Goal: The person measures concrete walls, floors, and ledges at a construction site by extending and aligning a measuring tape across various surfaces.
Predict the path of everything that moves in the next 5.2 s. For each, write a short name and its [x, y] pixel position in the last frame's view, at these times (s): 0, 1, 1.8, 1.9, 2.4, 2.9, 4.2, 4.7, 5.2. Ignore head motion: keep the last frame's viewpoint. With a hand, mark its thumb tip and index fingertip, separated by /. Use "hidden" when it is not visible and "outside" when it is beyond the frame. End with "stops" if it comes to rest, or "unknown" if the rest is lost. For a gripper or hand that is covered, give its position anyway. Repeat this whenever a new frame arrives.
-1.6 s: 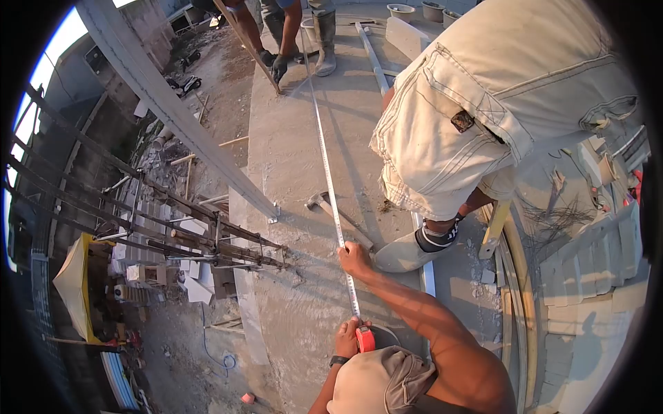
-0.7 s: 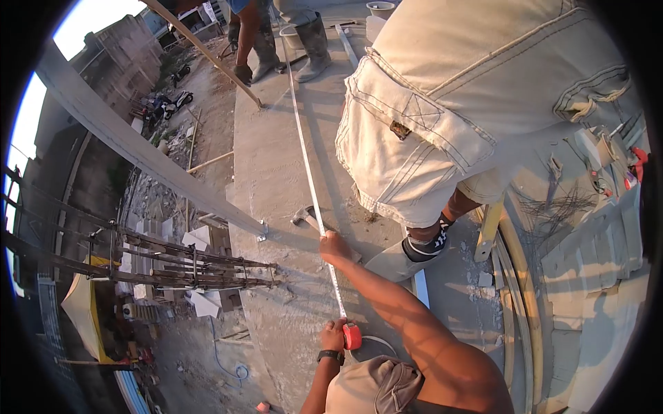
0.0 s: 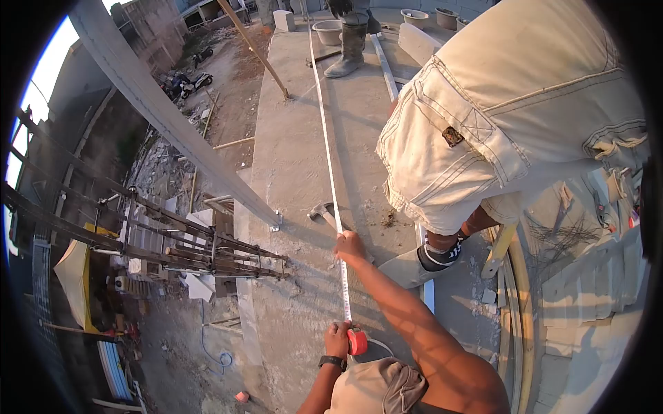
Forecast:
red tape measure: [356, 342] [359, 331] [368, 331] [364, 333] [363, 331] [367, 325] [357, 327] [365, 326] [365, 324]
left hand: [348, 322]/[348, 327] [349, 313]/[353, 318] [363, 313]/[362, 320] [355, 315]/[357, 322] [354, 312]/[355, 320] [354, 306]/[355, 314] [345, 308]/[347, 315] [355, 308]/[359, 315] [356, 304]/[359, 310]
right hand: [338, 234]/[337, 242] [334, 228]/[335, 234] [344, 227]/[348, 229] [344, 228]/[349, 231] [347, 226]/[351, 231] [350, 219]/[354, 224] [343, 214]/[345, 222] [347, 215]/[351, 222] [352, 211]/[355, 218]

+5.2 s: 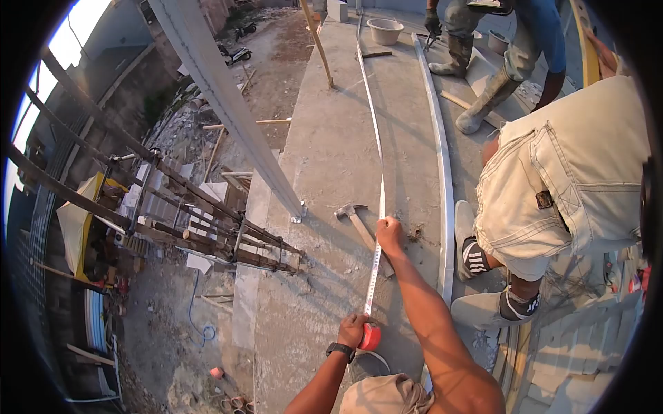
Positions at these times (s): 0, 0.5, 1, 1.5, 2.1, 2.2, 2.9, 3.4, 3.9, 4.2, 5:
red tape measure: [370, 336] [363, 339] [368, 331] [368, 337] [370, 339] [369, 339] [373, 344] [378, 347] [363, 346] [365, 351] [360, 368]
left hand: [364, 314]/[366, 320] [353, 317]/[356, 323] [362, 314]/[358, 318] [361, 317]/[362, 321] [363, 317]/[365, 324] [363, 318]/[366, 325] [369, 324]/[370, 328] [371, 326]/[374, 330] [359, 325]/[362, 328] [359, 328]/[360, 332] [355, 350]/[359, 354]

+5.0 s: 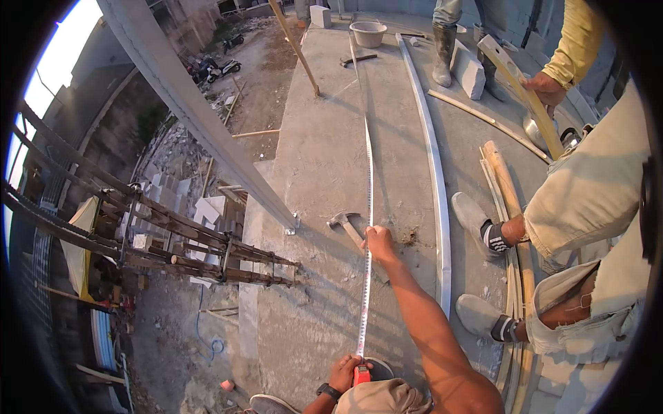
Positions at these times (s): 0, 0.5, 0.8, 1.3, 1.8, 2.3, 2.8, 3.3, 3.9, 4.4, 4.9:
red tape measure: [362, 375] [352, 387] [334, 398] [343, 390] [350, 385] [354, 369] [358, 322] [349, 374] [339, 383] [342, 360] [342, 337]
left hand: [355, 356]/[361, 361] [347, 373]/[354, 378] [328, 400]/[325, 394] [341, 394]/[341, 388] [349, 371]/[355, 378] [350, 346]/[358, 354] [351, 297]/[357, 304] [343, 359]/[348, 364] [337, 376]/[336, 376] [338, 343]/[342, 350] [337, 320]/[343, 329]
right hand: [368, 226]/[365, 234] [361, 236]/[360, 242] [356, 223]/[353, 231] [350, 221]/[347, 228] [347, 203]/[345, 204] [343, 187]/[340, 186] [348, 198]/[343, 202] [340, 177]/[336, 180] [337, 171]/[333, 177] [332, 147]/[332, 142] [330, 133]/[333, 124]

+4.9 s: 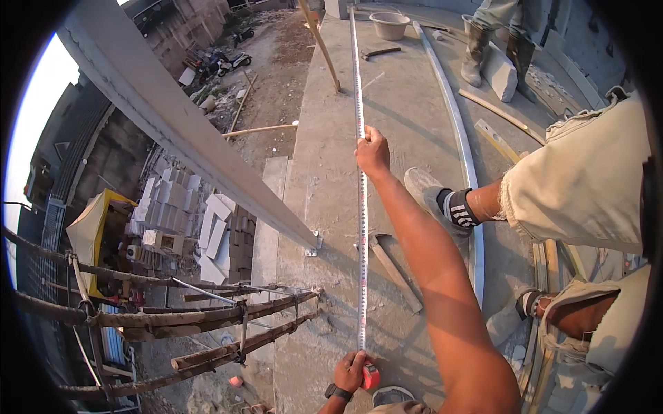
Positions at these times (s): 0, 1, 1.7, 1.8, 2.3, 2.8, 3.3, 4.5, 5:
red tape measure: [370, 377] [371, 362] [369, 363] [370, 363] [367, 359] [367, 356] [370, 351] stops
claw hammer with wooden handle: [393, 268] [393, 268] [393, 268] [393, 268] [386, 277] [427, 384] [414, 396] [371, 357] [357, 342]
left hand: [362, 352]/[368, 360] [364, 338]/[369, 346] [363, 338]/[367, 347] [362, 338]/[367, 346] [360, 335]/[364, 343] [361, 335]/[365, 340] [364, 332]/[359, 337] stops
right hand: [360, 139]/[363, 129] [367, 155]/[368, 144] [366, 173]/[370, 162] [368, 184]/[372, 173] [398, 296]/[407, 279] [433, 398]/[442, 386] [420, 371]/[428, 353] [352, 313]/[358, 310] [348, 315]/[359, 312]

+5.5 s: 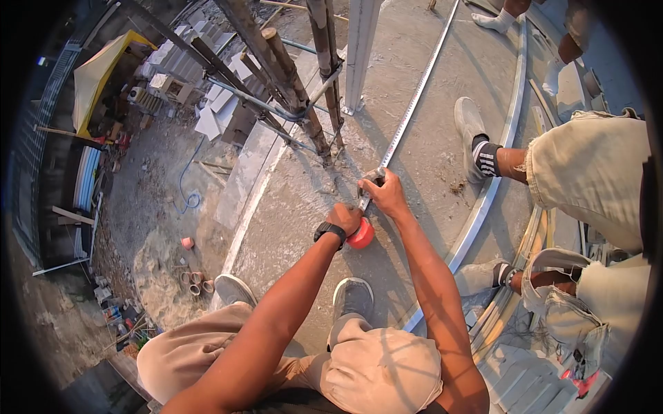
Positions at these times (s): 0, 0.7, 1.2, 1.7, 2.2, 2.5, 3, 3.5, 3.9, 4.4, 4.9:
red tape measure: [362, 234] [361, 235] [359, 235] [361, 234] [361, 235] [361, 236] [361, 235] [374, 233] [366, 239] [358, 243] [258, 275]
claw hammer with wooden handle: [381, 197] [379, 192] [378, 191] [365, 186] [383, 191] [378, 190] [370, 186] [414, 267] [407, 267] [401, 260] [391, 254]
left hand: [361, 211]/[354, 215] [361, 210]/[355, 215] [361, 211]/[355, 217] [360, 211]/[354, 214] [363, 211]/[357, 215] [361, 211]/[355, 214] [359, 210]/[353, 216] [377, 204]/[370, 210] [368, 210]/[362, 215] [363, 215]/[357, 218] [272, 251]/[269, 253]
right hand: [361, 182]/[372, 184] [358, 185]/[371, 182] [359, 181]/[372, 182] [346, 178]/[360, 172] [366, 180]/[372, 181] [360, 182]/[370, 180] [351, 178]/[362, 176] [422, 226]/[423, 226] [416, 226]/[420, 222] [418, 221]/[420, 217] [419, 220]/[425, 220]

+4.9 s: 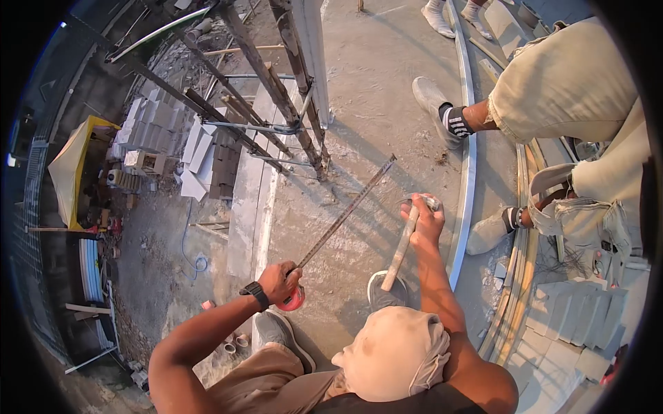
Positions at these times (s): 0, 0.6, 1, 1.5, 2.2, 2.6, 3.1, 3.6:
red tape measure: [292, 298] [234, 327] [239, 322] [247, 318] [251, 323] [257, 325] [263, 322] [261, 319]
claw hammer with wooden handle: [405, 237] [348, 224] [343, 225] [349, 226] [353, 228] [354, 226] [346, 227] [368, 229]
left hand: [297, 271]/[295, 275] [229, 304]/[231, 310] [237, 302]/[239, 304] [246, 298]/[247, 297] [249, 302]/[251, 302] [255, 306]/[257, 306] [263, 303]/[263, 304] [260, 297]/[261, 298]
right hand: [417, 196]/[423, 194] [361, 184]/[371, 184] [350, 184]/[359, 180] [355, 185]/[361, 181] [367, 186]/[372, 182] [370, 183]/[376, 182] [356, 184]/[362, 182] [384, 187]/[389, 185]

